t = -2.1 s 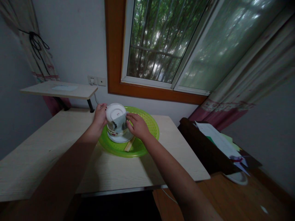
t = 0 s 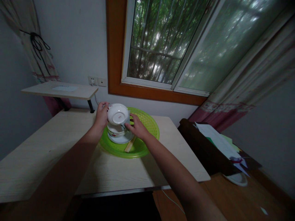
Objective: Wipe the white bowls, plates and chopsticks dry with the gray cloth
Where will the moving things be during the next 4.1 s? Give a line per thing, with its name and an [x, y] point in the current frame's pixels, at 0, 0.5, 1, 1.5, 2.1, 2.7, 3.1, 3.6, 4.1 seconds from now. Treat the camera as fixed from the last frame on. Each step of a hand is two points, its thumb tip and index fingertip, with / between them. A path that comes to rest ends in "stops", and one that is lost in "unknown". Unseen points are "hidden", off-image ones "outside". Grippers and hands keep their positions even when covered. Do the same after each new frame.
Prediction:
white bowl with red pattern: [118, 115] [121, 117] [127, 116] [127, 115] [125, 112] [124, 111] [123, 110] [128, 114] [128, 115]
gray cloth: [125, 125] [125, 128] [136, 118] [136, 117] [129, 113] [130, 112] [135, 117] [140, 114] [137, 113]
left hand: [109, 104]/[107, 104] [114, 105]/[114, 106] [122, 110]/[122, 108] [126, 120]/[123, 109] [126, 118]/[119, 108] [125, 116]/[118, 107] [124, 115]/[115, 106] [129, 120]/[121, 109] [129, 121]/[123, 111]
right hand: [126, 124]/[128, 114] [126, 125]/[133, 117] [131, 119]/[139, 112] [131, 120]/[136, 110] [129, 120]/[126, 114] [130, 119]/[127, 112] [135, 119]/[133, 113] [143, 115]/[141, 109] [139, 117]/[137, 110]

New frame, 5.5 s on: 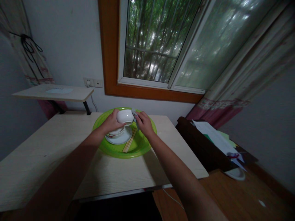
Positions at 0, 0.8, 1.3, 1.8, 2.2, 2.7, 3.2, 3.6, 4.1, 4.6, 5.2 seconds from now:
left hand: [125, 124]/[120, 114] [126, 122]/[119, 112] [126, 123]/[120, 113] [126, 122]/[119, 111] [125, 121]/[119, 111] [124, 120]/[118, 111] [124, 119]/[117, 110] [124, 120]/[118, 111] [124, 118]/[116, 110] [125, 120]/[119, 111] [125, 122]/[122, 111]
right hand: [136, 116]/[133, 113] [137, 116]/[134, 112] [137, 116]/[135, 112] [135, 117]/[133, 111] [131, 123]/[126, 115] [130, 124]/[124, 117] [132, 122]/[127, 115] [130, 123]/[125, 117] [134, 118]/[132, 110] [129, 122]/[136, 107] [129, 123]/[133, 108]

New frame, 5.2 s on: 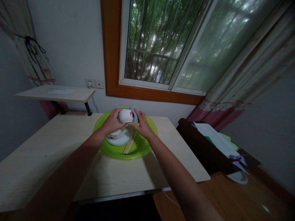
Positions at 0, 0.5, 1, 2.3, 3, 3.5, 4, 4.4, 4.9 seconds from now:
left hand: [126, 123]/[123, 112] [125, 125]/[127, 116] [124, 125]/[127, 116] [124, 126]/[128, 118] [124, 126]/[128, 118] [123, 126]/[128, 118] [123, 126]/[128, 118] [124, 127]/[128, 117] [126, 124]/[124, 113]
right hand: [130, 124]/[134, 109] [136, 118]/[133, 112] [137, 117]/[133, 113] [134, 119]/[133, 118] [135, 119]/[133, 118] [134, 119]/[133, 118] [134, 119]/[133, 117] [135, 118]/[133, 117] [140, 115]/[137, 109]

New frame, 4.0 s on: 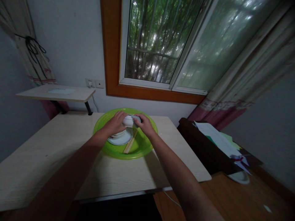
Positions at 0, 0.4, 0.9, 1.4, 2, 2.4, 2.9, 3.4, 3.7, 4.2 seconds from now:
white bowl with red pattern: [128, 121] [128, 121] [129, 116] [126, 111] [127, 112] [128, 114] [128, 115] [128, 115] [127, 114] [127, 116]
gray cloth: [136, 119] [137, 118] [139, 115] [137, 114] [132, 126] [134, 128] [135, 127] [133, 125] [135, 121] [133, 113]
left hand: [124, 126]/[129, 117] [125, 126]/[129, 117] [126, 123]/[124, 112] [126, 119]/[117, 109] [126, 120]/[119, 110] [126, 122]/[122, 108] [126, 123]/[121, 111] [126, 122]/[120, 112] [126, 122]/[120, 112] [127, 124]/[124, 113]
right hand: [134, 119]/[134, 117] [136, 118]/[134, 117] [140, 114]/[138, 109] [136, 118]/[137, 109] [131, 122]/[138, 108] [132, 122]/[140, 107] [132, 122]/[141, 107] [133, 120]/[139, 118] [136, 117]/[136, 117] [132, 122]/[127, 117]

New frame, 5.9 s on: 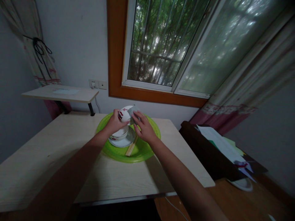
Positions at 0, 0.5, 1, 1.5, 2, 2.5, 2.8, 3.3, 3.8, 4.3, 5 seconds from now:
gray cloth: [133, 114] [137, 116] [135, 117] [133, 115] [134, 120] [133, 117] [134, 118] [131, 112] [133, 116] stops

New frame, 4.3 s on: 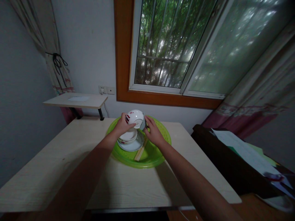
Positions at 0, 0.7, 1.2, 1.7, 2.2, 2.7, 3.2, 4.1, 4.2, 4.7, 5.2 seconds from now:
gray cloth: [143, 123] [142, 122] [143, 124] [141, 120] [146, 124] [148, 122] [147, 122] [146, 119] stops
left hand: [135, 124]/[129, 117] [135, 124]/[129, 117] [135, 124]/[128, 116] [135, 125]/[129, 116] [136, 125]/[129, 117] [136, 126]/[132, 116] [138, 128]/[134, 116] [139, 129]/[135, 119] [138, 130]/[135, 119] [138, 126]/[131, 116] [137, 124]/[129, 116]

